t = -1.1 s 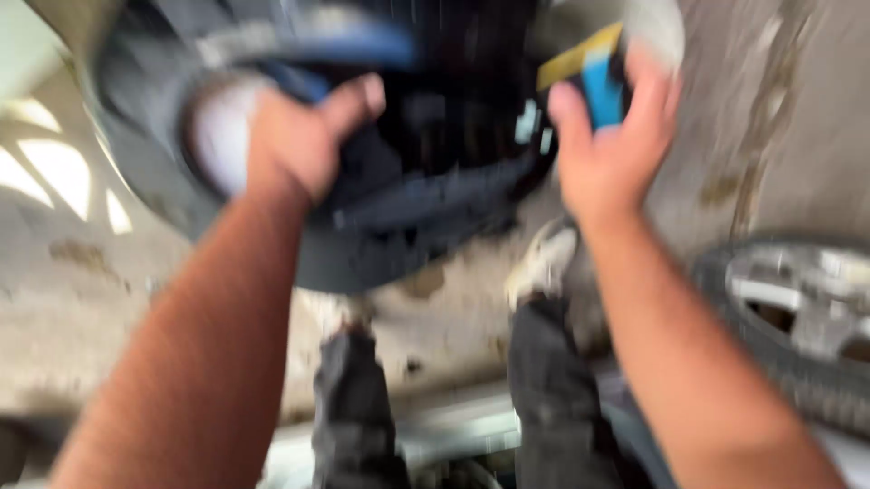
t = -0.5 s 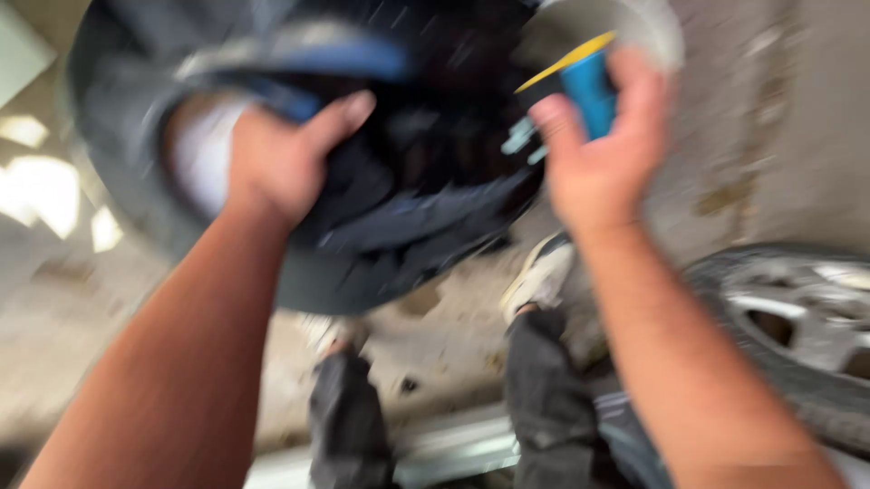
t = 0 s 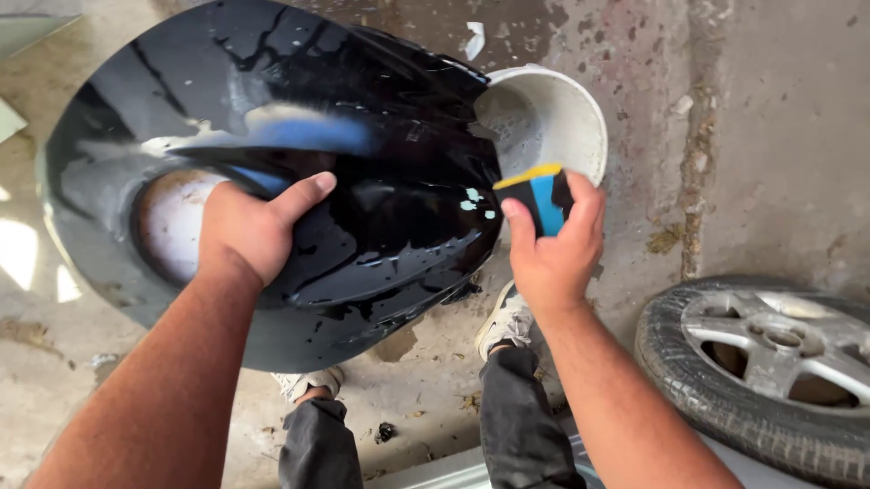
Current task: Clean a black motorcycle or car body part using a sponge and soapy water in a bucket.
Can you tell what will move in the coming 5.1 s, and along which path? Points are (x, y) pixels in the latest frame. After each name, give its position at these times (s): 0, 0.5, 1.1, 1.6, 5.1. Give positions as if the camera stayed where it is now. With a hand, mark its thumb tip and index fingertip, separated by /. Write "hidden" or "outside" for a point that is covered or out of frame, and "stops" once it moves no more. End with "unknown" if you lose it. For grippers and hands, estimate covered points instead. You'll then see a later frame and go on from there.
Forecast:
blue, black and yellow sponge: (534, 198) (523, 189) (523, 183) (577, 254) outside
left hand: (335, 183)/(288, 211) (341, 187)/(289, 216) (317, 183)/(293, 202) (341, 304)/(304, 268) outside/(204, 483)
right hand: (498, 202)/(562, 175) (488, 196)/(552, 160) (497, 179)/(542, 153) (592, 207)/(569, 183) outside

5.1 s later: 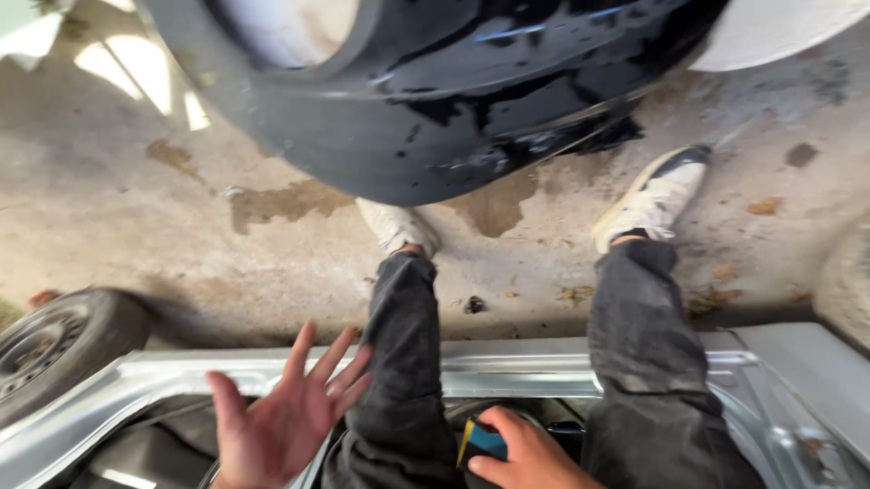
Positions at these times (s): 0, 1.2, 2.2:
blue, black and yellow sponge: (483, 443) (488, 460) (493, 437)
left hand: (213, 375)/(321, 325) (377, 433)/(370, 334) (402, 371)/(378, 353)
right hand: (480, 466)/(482, 428) (491, 469)/(487, 440) (501, 448)/(494, 425)

